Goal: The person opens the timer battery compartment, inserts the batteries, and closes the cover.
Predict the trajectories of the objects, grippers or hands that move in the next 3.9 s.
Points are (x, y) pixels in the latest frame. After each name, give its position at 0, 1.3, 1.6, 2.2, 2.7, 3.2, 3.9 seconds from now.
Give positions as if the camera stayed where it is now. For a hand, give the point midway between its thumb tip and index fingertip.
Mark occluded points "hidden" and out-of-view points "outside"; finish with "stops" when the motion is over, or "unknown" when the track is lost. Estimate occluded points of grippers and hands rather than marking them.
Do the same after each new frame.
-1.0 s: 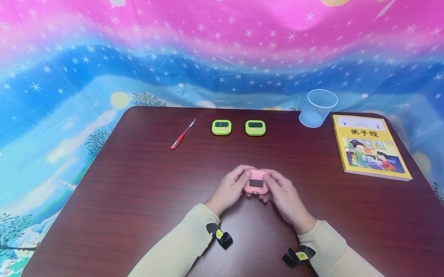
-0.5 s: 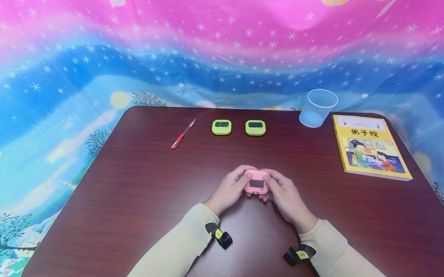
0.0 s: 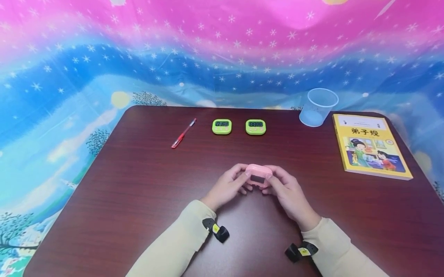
pink digital timer: (258, 175) (253, 172) (254, 172) (264, 159) (275, 146) (286, 135) (288, 127)
left hand: (254, 171) (252, 173) (252, 172) (260, 162) (270, 150) (279, 138) (287, 133)
right hand: (266, 173) (263, 174) (264, 174) (274, 163) (286, 150) (296, 135) (301, 129)

